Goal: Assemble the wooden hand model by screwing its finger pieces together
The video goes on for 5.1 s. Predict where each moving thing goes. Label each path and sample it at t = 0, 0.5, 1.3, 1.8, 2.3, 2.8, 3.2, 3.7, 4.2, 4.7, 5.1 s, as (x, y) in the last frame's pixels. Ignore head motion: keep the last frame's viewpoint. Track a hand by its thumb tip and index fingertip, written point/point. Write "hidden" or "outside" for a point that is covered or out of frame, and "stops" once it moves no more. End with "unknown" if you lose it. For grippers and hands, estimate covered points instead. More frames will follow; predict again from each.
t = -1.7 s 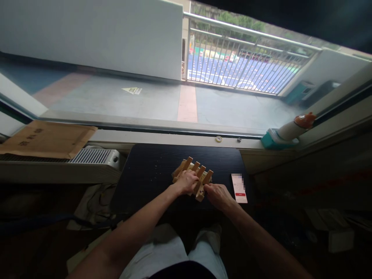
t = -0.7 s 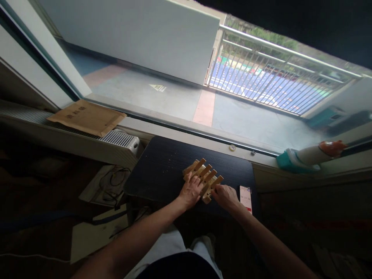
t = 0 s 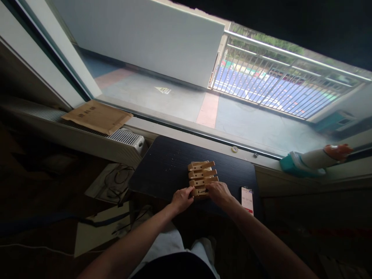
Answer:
wooden hand model: (203, 179) (202, 177) (203, 178) (203, 178) (203, 178) (205, 174) (207, 169) stops
small metal screwdriver: (205, 191) hidden hidden (202, 190) (202, 190) (203, 183) (204, 177) (204, 180) hidden hidden hidden
left hand: (193, 198)/(196, 189) (196, 195)/(198, 190) (196, 195)/(197, 189) (197, 196)/(197, 191) (198, 195)/(197, 190) (199, 189)/(199, 185) (201, 184)/(201, 179) stops
right hand: (210, 190)/(208, 192) (202, 189)/(202, 192) (204, 189)/(203, 191) (208, 190)/(205, 190) (207, 190)/(205, 191) (206, 183)/(205, 186) (209, 178)/(207, 180) (206, 180)/(207, 182) (208, 181)/(205, 183) (206, 181)/(205, 182) (205, 181)/(202, 183)

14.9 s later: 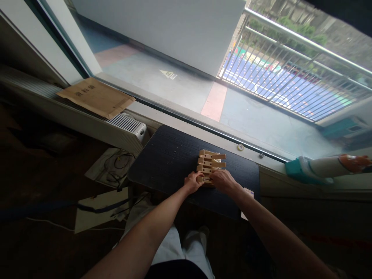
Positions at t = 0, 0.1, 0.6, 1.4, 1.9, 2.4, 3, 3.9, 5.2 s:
wooden hand model: (211, 168) (211, 168) (211, 168) (212, 167) (211, 168) (211, 168) (212, 168) (212, 170) (217, 176)
small metal screwdriver: (209, 178) (209, 178) (209, 179) (210, 178) (210, 179) (210, 178) (207, 178) (210, 182) (216, 181)
left hand: (204, 183)/(204, 177) (204, 183)/(204, 177) (203, 183)/(203, 177) (203, 183)/(204, 177) (203, 182)/(204, 177) (203, 183)/(204, 177) (203, 183)/(204, 177) (198, 187)/(200, 185) (202, 160)/(202, 159)
right hand: (213, 178)/(210, 180) (212, 179)/(211, 181) (212, 179)/(213, 179) (215, 181)/(212, 177) (213, 178)/(214, 180) (213, 175)/(213, 179) (209, 178)/(210, 182) (214, 181)/(212, 185) (220, 182)/(216, 181)

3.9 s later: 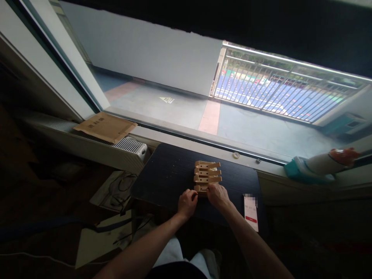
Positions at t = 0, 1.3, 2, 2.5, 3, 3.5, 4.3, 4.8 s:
wooden hand model: (208, 177) (214, 184) (205, 197) stops
small metal screwdriver: (206, 190) (212, 189) (223, 195) (224, 195) (209, 187) (199, 180) (196, 181) (196, 180)
left hand: (196, 196)/(198, 195) (198, 171)/(199, 170) (194, 192)/(194, 186) (195, 186)/(197, 183) stops
right hand: (209, 188)/(209, 193) (216, 188)/(213, 189) (225, 195)/(223, 194) (226, 198)/(224, 198) (214, 191)/(211, 187) (203, 181)/(202, 184) (200, 180)/(200, 183) (196, 178)/(199, 182)

